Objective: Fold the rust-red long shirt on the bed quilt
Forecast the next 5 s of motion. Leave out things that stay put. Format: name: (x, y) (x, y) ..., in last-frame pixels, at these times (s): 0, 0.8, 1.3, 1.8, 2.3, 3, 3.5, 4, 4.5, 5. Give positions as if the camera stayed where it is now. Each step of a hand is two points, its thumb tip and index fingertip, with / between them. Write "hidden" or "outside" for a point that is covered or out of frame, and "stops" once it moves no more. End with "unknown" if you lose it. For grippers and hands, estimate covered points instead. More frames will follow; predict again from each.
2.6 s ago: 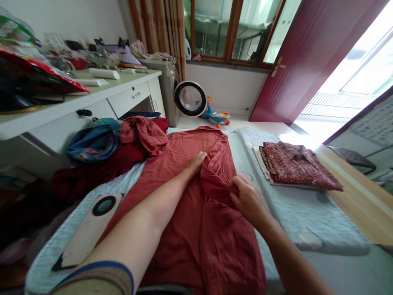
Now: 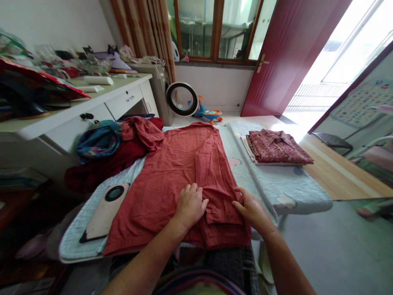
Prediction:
rust-red long shirt: (180, 184) (180, 185) (181, 185) (181, 185) (184, 181) (185, 176) (185, 174) (185, 172) stops
left hand: (206, 199)/(203, 194) (219, 199)/(219, 188) (213, 183)/(211, 170) (209, 170)/(207, 170) (198, 146)/(198, 148) (195, 148)/(195, 152) (203, 145)/(204, 144) (197, 148)/(199, 148) (204, 149)/(203, 144) (201, 147)/(199, 149)
right hand: (235, 201)/(233, 190) (224, 187)/(222, 181) (214, 179)/(208, 169) (230, 176)/(226, 174) (217, 150)/(221, 154) (223, 150)/(223, 152) (221, 147)/(222, 151) (221, 141)/(221, 143) (216, 132)/(216, 132) (213, 131)/(210, 129)

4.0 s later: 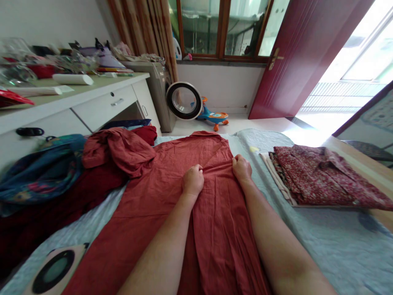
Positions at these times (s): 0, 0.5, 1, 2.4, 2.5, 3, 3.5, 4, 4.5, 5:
rust-red long shirt: (182, 209) (184, 206) (183, 203) (184, 202) (183, 202) (184, 202) (185, 203) (185, 206) (183, 210) (181, 218)
left hand: (200, 171)/(203, 171) (210, 173)/(208, 165) (205, 170)/(203, 172) (224, 190)/(211, 169) (225, 192)/(210, 169) (215, 174)/(214, 166) (232, 197)/(215, 170) (234, 202)/(215, 170) (214, 180)/(212, 169) (207, 175)/(203, 172)
right hand: (233, 160)/(232, 161) (226, 146)/(226, 146) (222, 144)/(217, 141) (207, 153)/(211, 147) (209, 150)/(212, 144) (214, 155)/(211, 151) (210, 153)/(213, 146) (220, 162)/(217, 154) (225, 171)/(223, 161) (216, 192)/(216, 177)

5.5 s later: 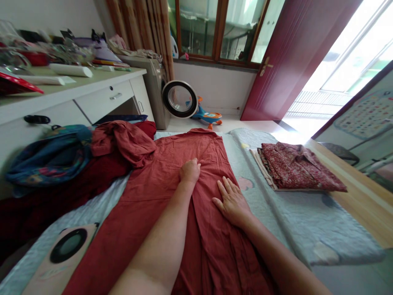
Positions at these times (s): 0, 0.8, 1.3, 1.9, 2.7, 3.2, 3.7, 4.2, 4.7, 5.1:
rust-red long shirt: (181, 205) (182, 204) (181, 208) (179, 219) (181, 217) (180, 213) (180, 212) (177, 212) stops
left hand: (199, 164)/(197, 164) (217, 175)/(215, 164) (210, 171)/(208, 162) (211, 171)/(209, 163) (198, 176)/(201, 163) (207, 172)/(203, 168) (201, 169)/(206, 166) (201, 166)/(203, 165) (187, 163)/(189, 165) (196, 169)/(197, 167)
right hand: (213, 198)/(217, 182) (216, 164)/(215, 159) (212, 178)/(215, 166) (229, 228)/(227, 204) (208, 187)/(209, 174) (223, 179)/(221, 179) (224, 180)/(220, 181) (213, 182)/(208, 175) (203, 192)/(202, 178) (205, 184)/(203, 178)

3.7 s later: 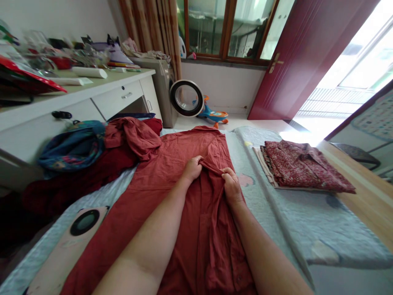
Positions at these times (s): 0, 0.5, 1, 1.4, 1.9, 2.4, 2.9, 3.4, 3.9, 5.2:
rust-red long shirt: (181, 202) (178, 203) (177, 201) (177, 201) (177, 199) (178, 198) (181, 193) (181, 190) (182, 187) (181, 191)
left hand: (202, 165)/(208, 162) (202, 161)/(204, 161) (190, 159)/(191, 160) (197, 165)/(199, 163) (191, 165)/(194, 165) (204, 165)/(208, 157) (214, 168)/(212, 157) (222, 176)/(214, 162) (215, 167)/(213, 158) (227, 182)/(213, 161)
right hand: (223, 175)/(220, 176) (212, 176)/(209, 170) (203, 186)/(203, 173) (205, 179)/(204, 173) (206, 159)/(209, 153) (210, 158)/(212, 152) (214, 153)/(212, 147) (212, 144)/(216, 139) (212, 148)/(211, 142) (211, 146)/(213, 141)

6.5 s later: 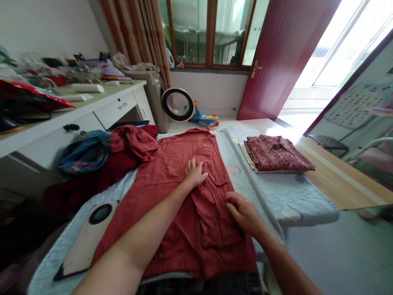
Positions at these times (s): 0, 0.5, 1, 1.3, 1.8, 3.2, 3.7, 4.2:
left hand: (206, 175)/(201, 163) (205, 198)/(202, 190) (202, 205)/(199, 194) (195, 201)/(198, 197) (222, 224)/(221, 212) (220, 255)/(221, 222) (206, 233)/(213, 230) (213, 237)/(221, 236)
right hand: (228, 203)/(224, 201) (228, 197)/(228, 192) (229, 197)/(231, 204) (229, 198)/(228, 204) (228, 197)/(228, 204) (224, 190)/(226, 184) (225, 211)/(228, 200) (228, 221)/(231, 202)

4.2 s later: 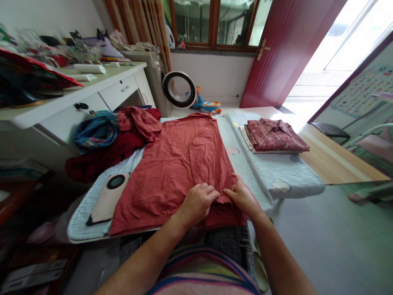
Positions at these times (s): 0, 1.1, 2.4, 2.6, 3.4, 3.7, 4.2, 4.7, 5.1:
left hand: (212, 199)/(219, 199) (221, 162)/(224, 161) (226, 166)/(227, 159) (229, 169)/(228, 158) (227, 191)/(223, 172) (227, 192)/(223, 174) (200, 161)/(202, 153) (196, 162)/(198, 155) (195, 162)/(197, 155)
right hand: (225, 189)/(229, 176) (223, 181)/(219, 173) (225, 191)/(222, 191) (225, 192)/(222, 192) (214, 158)/(215, 151) (214, 151)/(217, 144) (204, 163)/(207, 153) (201, 164)/(202, 154) (200, 161)/(202, 151)

